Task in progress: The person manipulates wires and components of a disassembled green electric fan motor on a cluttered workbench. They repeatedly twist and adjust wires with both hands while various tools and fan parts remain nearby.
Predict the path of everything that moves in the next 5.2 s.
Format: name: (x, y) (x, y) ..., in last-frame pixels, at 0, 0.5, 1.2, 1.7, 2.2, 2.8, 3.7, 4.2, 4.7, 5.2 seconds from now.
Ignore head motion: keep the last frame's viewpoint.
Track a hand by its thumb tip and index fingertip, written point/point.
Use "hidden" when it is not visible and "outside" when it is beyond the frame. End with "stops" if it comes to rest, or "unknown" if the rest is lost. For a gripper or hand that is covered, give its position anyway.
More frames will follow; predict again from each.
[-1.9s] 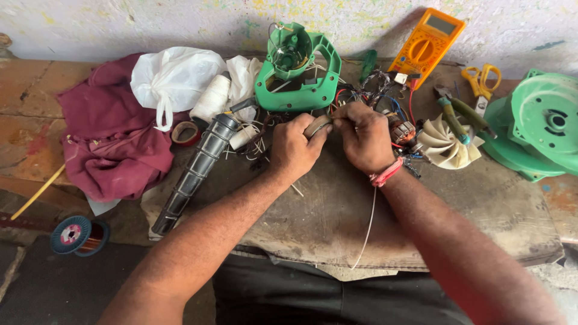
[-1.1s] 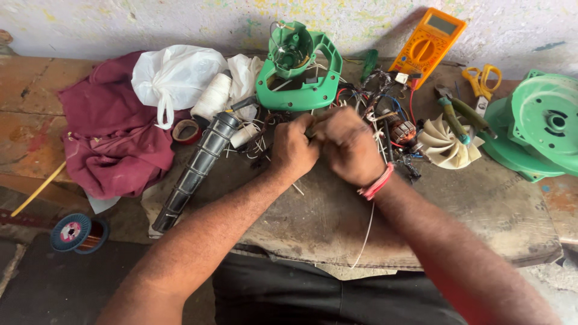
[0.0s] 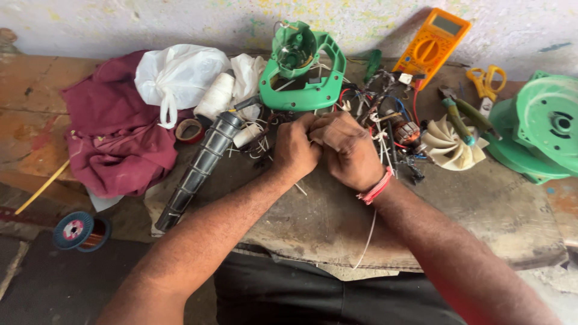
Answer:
left hand: (325, 129)/(320, 126) (325, 129)/(315, 131) (325, 131)/(315, 132) (329, 128)/(317, 133) (324, 129)/(317, 127) (332, 128)/(316, 131) (330, 129)/(325, 119) (328, 134)/(327, 117) (320, 136)/(326, 115) (327, 134)/(328, 100)
right hand: (335, 140)/(321, 137) (341, 133)/(330, 126) (340, 135)/(326, 129) (339, 127)/(333, 125) (337, 137)/(324, 134) (342, 119)/(337, 114) (349, 124)/(350, 120) (343, 133)/(341, 127) (356, 116)/(353, 109) (346, 126)/(335, 118)

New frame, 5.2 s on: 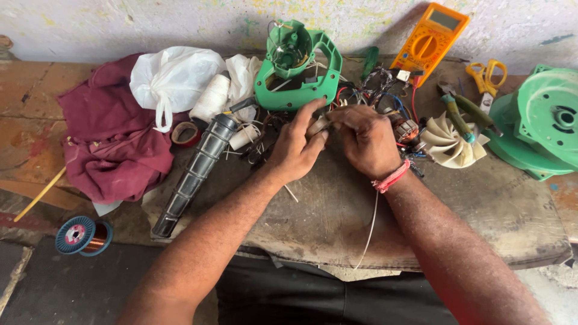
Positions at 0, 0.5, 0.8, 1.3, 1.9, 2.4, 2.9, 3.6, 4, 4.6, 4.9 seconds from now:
left hand: (322, 133)/(322, 99) (320, 132)/(313, 85) (320, 134)/(316, 90) (323, 132)/(313, 83) (316, 137)/(306, 85) (319, 135)/(307, 84) (324, 133)/(312, 82) (322, 133)/(316, 85) (323, 133)/(314, 86) (317, 136)/(312, 82) (317, 134)/(309, 82)
right hand: (341, 125)/(330, 116) (342, 125)/(331, 116) (343, 128)/(331, 119) (347, 119)/(334, 110) (329, 131)/(318, 120) (330, 130)/(321, 120) (337, 125)/(327, 118) (339, 128)/(326, 120) (339, 128)/(328, 121) (335, 137)/(317, 124) (338, 134)/(324, 127)

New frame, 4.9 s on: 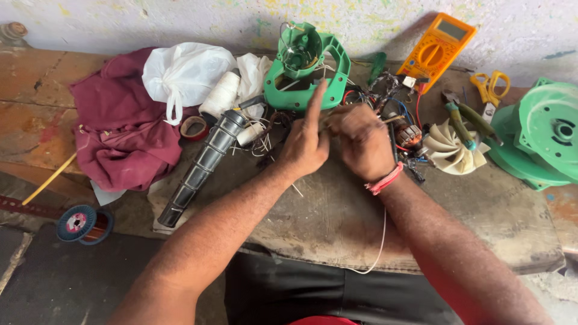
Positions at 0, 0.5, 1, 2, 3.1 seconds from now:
right hand: (344, 131)/(331, 123) (344, 132)/(331, 125) (349, 117)/(342, 113) (344, 131)/(331, 122) (349, 121)/(336, 111)

